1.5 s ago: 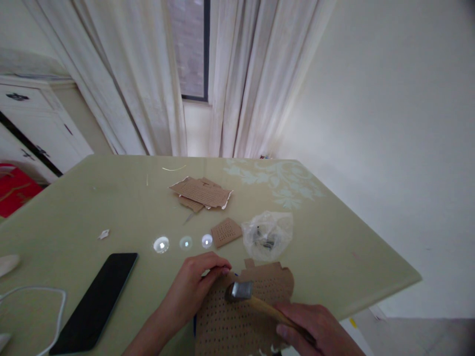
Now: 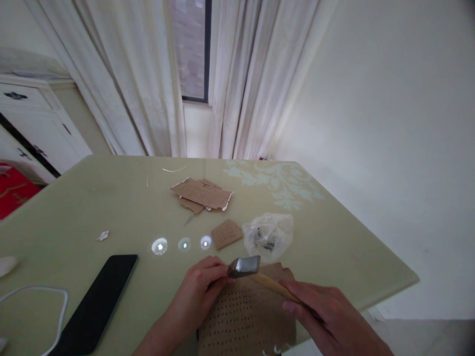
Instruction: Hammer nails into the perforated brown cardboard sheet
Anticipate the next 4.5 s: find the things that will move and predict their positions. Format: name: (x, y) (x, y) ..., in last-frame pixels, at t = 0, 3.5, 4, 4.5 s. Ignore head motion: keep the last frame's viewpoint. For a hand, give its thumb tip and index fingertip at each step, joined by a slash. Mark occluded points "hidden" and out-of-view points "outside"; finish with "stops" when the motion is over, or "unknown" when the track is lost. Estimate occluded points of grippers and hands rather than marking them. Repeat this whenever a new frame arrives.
wooden-handled hammer: (272, 285) (269, 321) (275, 310) (280, 299)
small metal nail: hidden (226, 268) (235, 277) (235, 276)
left hand: (230, 275)/(235, 288) (222, 261)/(224, 267) (228, 271)/(232, 277) (229, 274)/(235, 281)
right hand: (286, 302)/(273, 291) (288, 335)/(282, 338) unknown

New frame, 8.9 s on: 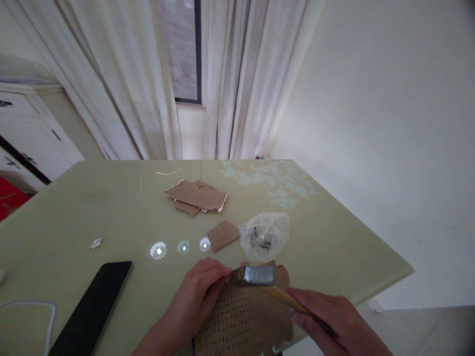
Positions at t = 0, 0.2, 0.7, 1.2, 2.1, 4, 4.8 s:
wooden-handled hammer: hidden (269, 285) (272, 288) (276, 285) (260, 289) (226, 229) (226, 229)
large perforated cardboard sheet: (242, 314) (242, 314) (242, 314) (242, 314) (243, 314) (223, 287) (204, 254)
left hand: (227, 275)/(233, 283) (227, 275)/(233, 285) (225, 280)/(236, 287) (225, 282)/(235, 284) (218, 308)/(218, 274) (173, 282)/(177, 275) (189, 196)/(190, 218)

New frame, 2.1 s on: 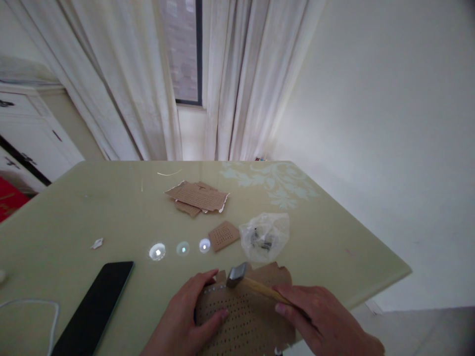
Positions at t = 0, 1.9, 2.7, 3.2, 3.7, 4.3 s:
wooden-handled hammer: (261, 289) (227, 229) stops
large perforated cardboard sheet: (243, 314) (224, 287) (206, 254) (182, 248) (168, 251) (205, 226)
left hand: (219, 308)/(219, 274) (175, 281)/(179, 275) (191, 196)/(192, 218) (161, 210)/(163, 218) (160, 210)/(162, 209) (172, 205)/(181, 213)
right hand: (279, 304)/(271, 303) (259, 245)/(249, 240) (205, 212)/(203, 219) (191, 225)/(196, 223) (185, 223)/(189, 223) (218, 201)/(215, 202)

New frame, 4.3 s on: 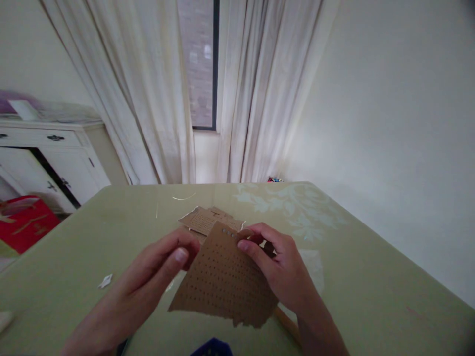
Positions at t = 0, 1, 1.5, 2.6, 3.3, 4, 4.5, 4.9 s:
large perforated cardboard sheet: (226, 279) (232, 317) (231, 314) (235, 294) (232, 313) (232, 313) (240, 282) (229, 297)
left hand: (189, 248)/(197, 258) (207, 256)/(222, 257) (208, 258)/(225, 261) (170, 260)/(170, 260) (218, 257)/(221, 266) (220, 262)/(228, 260) (183, 247)/(183, 243) (168, 258)/(167, 260)
right hand: (239, 241)/(235, 241) (228, 261)/(233, 271) (228, 267)/(228, 271) (245, 251)/(244, 257) (237, 262)/(241, 269) (234, 266)/(235, 269) (242, 246)/(245, 252) (240, 255)/(239, 256)

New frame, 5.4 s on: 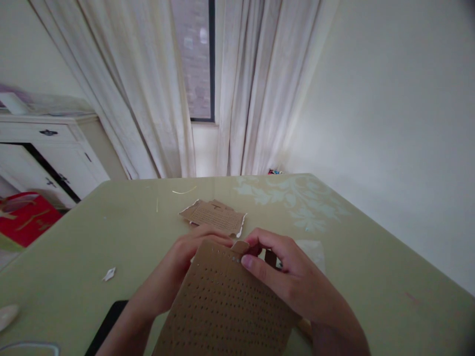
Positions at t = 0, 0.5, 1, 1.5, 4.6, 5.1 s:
large perforated cardboard sheet: (226, 309) (230, 310) (235, 270) (241, 283) (218, 315) (234, 322)
left hand: (223, 263)/(231, 250) (228, 267)/(226, 275) (199, 235)/(209, 226) (216, 265)/(231, 271) unknown
right hand: (243, 258)/(240, 260) (242, 264)/(244, 265) (245, 241)/(244, 245) (240, 246)/(237, 247) (237, 277)/(239, 282) (233, 273)/(231, 279)

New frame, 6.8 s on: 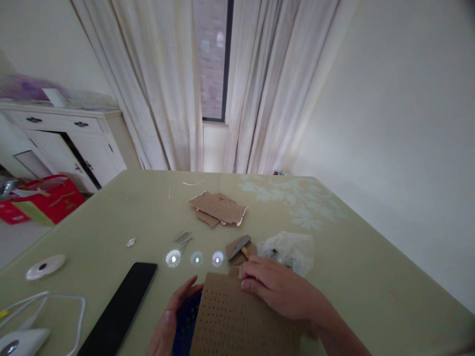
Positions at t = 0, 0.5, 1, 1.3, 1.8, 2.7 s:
wooden-handled hammer: (246, 252) (246, 252) (246, 252) (246, 252) (261, 265) (280, 282)
large perforated cardboard sheet: (241, 318) (249, 328) stops
left hand: (170, 303)/(196, 281) (209, 298)/(220, 283) (202, 302)/(211, 280) (189, 259)/(190, 261) (182, 247)/(184, 252) (206, 298)/(211, 301)
right hand: (242, 285)/(247, 292) (236, 308)/(246, 286) (274, 249)/(276, 263) (280, 276)/(281, 279) (275, 288)/(267, 277) (296, 311)/(292, 304)

